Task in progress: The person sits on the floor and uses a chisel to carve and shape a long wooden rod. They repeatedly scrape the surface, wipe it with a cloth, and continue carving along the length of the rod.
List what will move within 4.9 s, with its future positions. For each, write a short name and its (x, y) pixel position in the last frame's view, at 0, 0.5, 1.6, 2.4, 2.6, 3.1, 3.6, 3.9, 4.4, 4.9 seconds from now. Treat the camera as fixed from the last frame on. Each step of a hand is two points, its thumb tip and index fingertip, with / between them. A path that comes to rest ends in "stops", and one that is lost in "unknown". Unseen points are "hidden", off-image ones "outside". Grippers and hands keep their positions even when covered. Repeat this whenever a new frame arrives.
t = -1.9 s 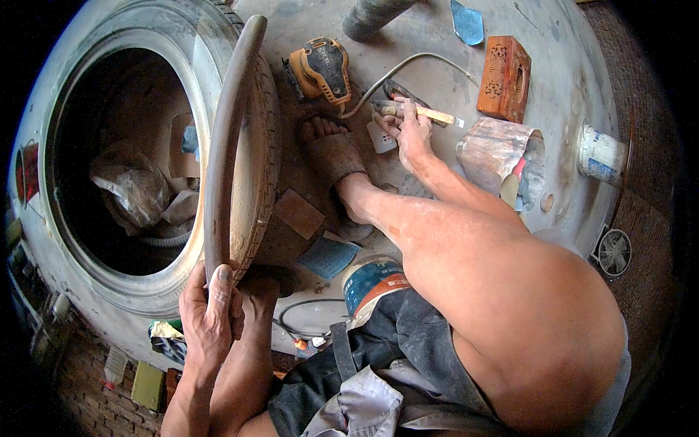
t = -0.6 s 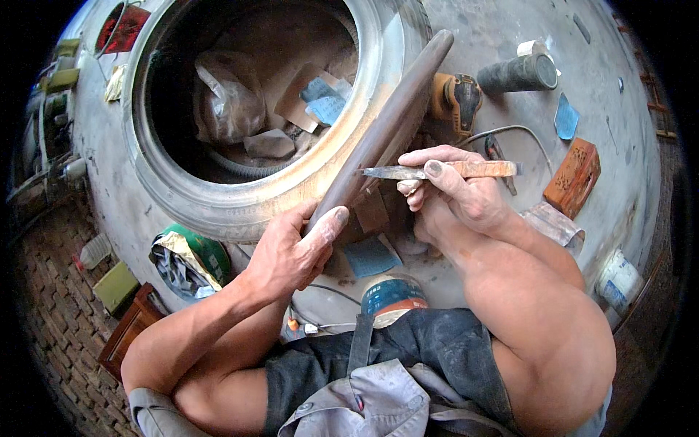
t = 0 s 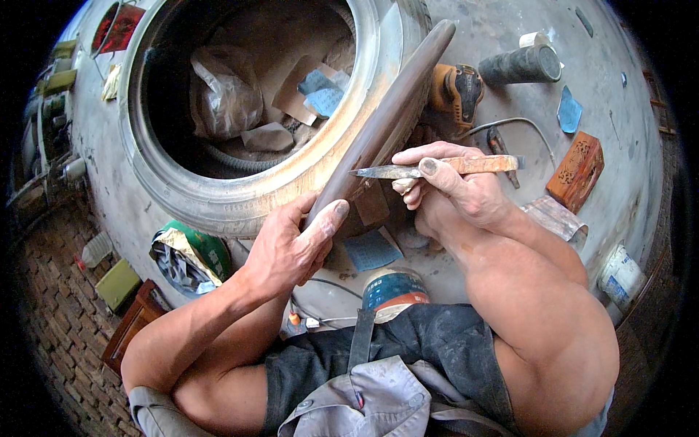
long dark wooden rod: (381, 122) (383, 121) (380, 118) (381, 118) (382, 119) (382, 122) (356, 150) (360, 132) (364, 126) (361, 124)
flat metal chisel with orange grip: (440, 167) (441, 167) (456, 152) (456, 153) (448, 162) (447, 165) (511, 143) (446, 81) (461, 117) (455, 107)
left hand: (341, 204)/(340, 220) (341, 204)/(340, 220) (340, 206)/(337, 220) (339, 205)/(336, 222) (339, 204)/(338, 222) (347, 207)/(343, 220) (303, 177)/(348, 203) (298, 207)/(321, 225) (310, 217)/(312, 234) (307, 213)/(302, 243)
right hand: (427, 166)/(398, 160) (429, 164)/(401, 157) (443, 145)/(415, 139) (445, 143)/(416, 138) (434, 156)/(406, 152) (431, 162)/(403, 159) (479, 126)/(451, 124) (456, 107)/(443, 85) (488, 73)/(450, 55) (441, 104)/(409, 128)

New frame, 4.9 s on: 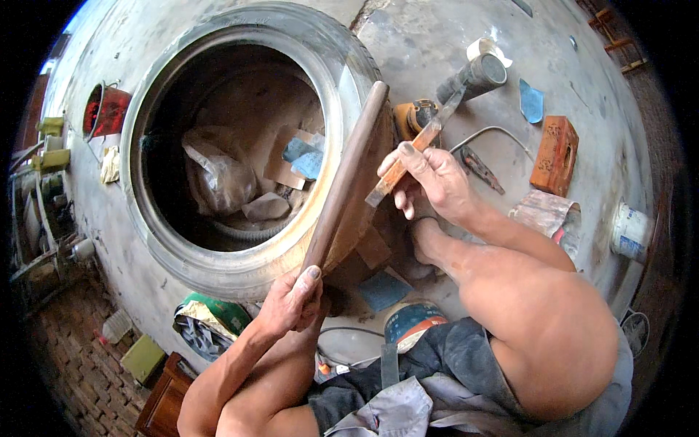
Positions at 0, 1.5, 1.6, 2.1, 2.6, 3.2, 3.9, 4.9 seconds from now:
flat metal chisel with orange grip: (417, 146) (405, 141) (406, 140) (404, 139) (402, 138) (402, 139) (399, 138) (395, 146)
left hand: (314, 268)/(314, 294) (346, 274)/(338, 269) stops
right hand: (404, 148)/(384, 175) (379, 170)/(373, 173) (379, 167)/(373, 171) (379, 164)/(372, 171) (379, 159)/(373, 168) (377, 163)/(371, 171) (374, 164)/(369, 173) (369, 177)/(365, 183)

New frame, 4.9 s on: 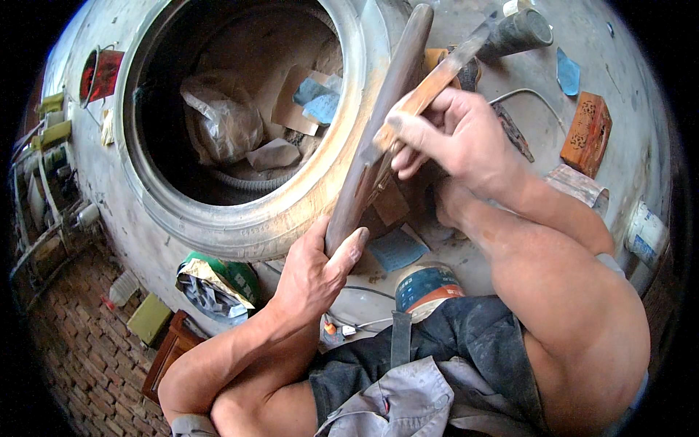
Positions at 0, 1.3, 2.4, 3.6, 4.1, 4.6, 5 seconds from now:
flat metal chisel with orange grip: (429, 87) (420, 98) (416, 104) (421, 103) (418, 104) (426, 97) (422, 100)
right hand: (397, 122)/(390, 129) (389, 134)/(383, 139) (381, 149)/(374, 153) (390, 138)/(382, 139) (387, 143)/(381, 148) (389, 139)/(382, 144) (391, 132)/(384, 138)

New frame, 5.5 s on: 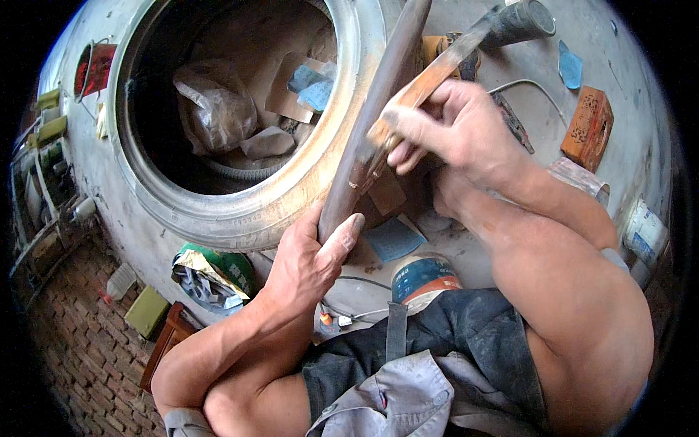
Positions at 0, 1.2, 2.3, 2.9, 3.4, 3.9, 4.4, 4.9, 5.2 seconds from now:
flat metal chisel with orange grip: (426, 83) (431, 67) (415, 91) (425, 74) (420, 80) (422, 79) (411, 87) (435, 69) (441, 65)
right hand: (393, 117)/(385, 124) (393, 103)/(386, 109) (384, 127)/(377, 129) (391, 108)/(385, 114) (386, 116)/(380, 121) (387, 121)/(380, 127) (384, 120)/(378, 129) (405, 94)/(397, 104) (404, 96)/(398, 102)

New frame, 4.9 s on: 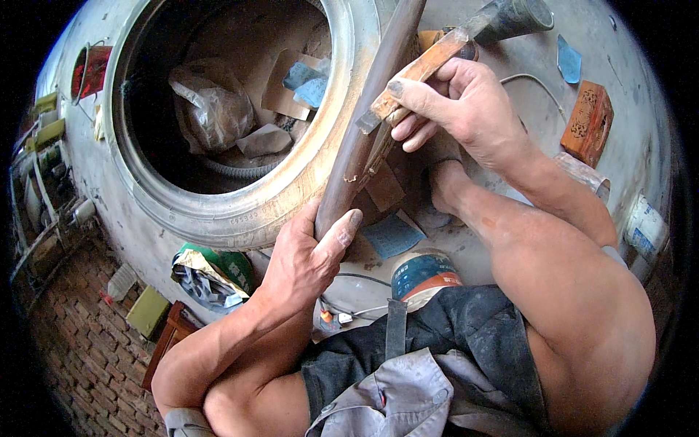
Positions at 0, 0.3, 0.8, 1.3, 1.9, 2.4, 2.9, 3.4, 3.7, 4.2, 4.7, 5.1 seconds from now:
flat metal chisel with orange grip: (427, 63) (433, 59) (430, 56) (428, 57) (406, 89) (411, 81) (432, 58) (419, 88) (416, 95) (401, 95) (421, 80) (424, 132)
left hand: (353, 218)/(348, 208) (354, 218)/(348, 201) (354, 218)/(346, 203) (354, 219)/(345, 200) (356, 217)/(348, 199) (354, 219)/(348, 200) (354, 218)/(347, 201) (356, 215)/(354, 214) (358, 214)/(355, 221) (359, 215)/(356, 215) stops
right hand: (397, 89)/(390, 100) (397, 91)/(391, 98) (395, 86)/(390, 96) (387, 96)/(382, 105) (375, 123)/(371, 130) (381, 113)/(375, 121) (399, 84)/(392, 95) (387, 113)/(380, 122) (387, 121)/(376, 127) (378, 122)/(370, 129) (400, 112)/(389, 112) (429, 110)/(382, 70)

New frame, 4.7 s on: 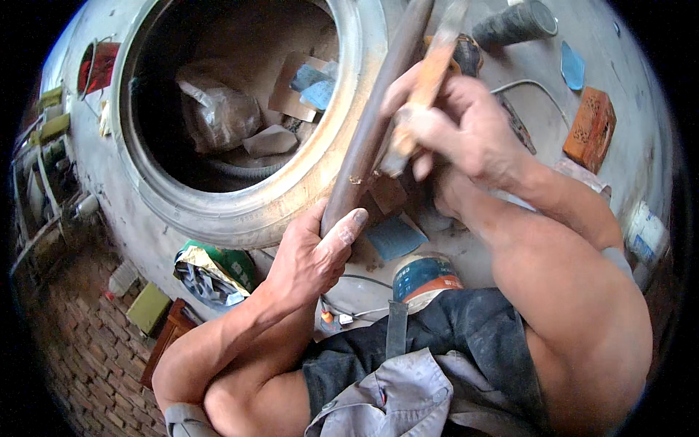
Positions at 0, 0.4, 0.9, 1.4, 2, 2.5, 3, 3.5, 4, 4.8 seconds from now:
long dark wooden rod: (375, 111) (377, 110) (380, 113) (379, 113) (374, 116) (372, 115) (373, 115) (373, 114) (365, 124) (334, 130)
flat metal chisel with orange grip: (427, 85) (429, 136) (428, 145) (415, 188) (469, 77) (426, 100) (423, 106) (418, 99) (474, 83) (496, 182)
left hand: (364, 215)/(363, 215) (360, 214)/(360, 213) (365, 224)/(360, 197) (364, 222)/(362, 197) (366, 222)/(361, 205) (367, 223)/(361, 209) (368, 223)/(362, 210) (369, 222)/(363, 209) (360, 225)/(355, 215) (313, 329)/(305, 340)
right hand: (406, 116)/(395, 115) (435, 115)/(389, 75) (421, 131)/(375, 106) (407, 169)/(359, 153) (475, 47)/(436, 81) (403, 103)/(391, 119) (398, 107)/(388, 127) (393, 101)/(383, 120) (471, 77)/(455, 87) (487, 197)/(493, 191)

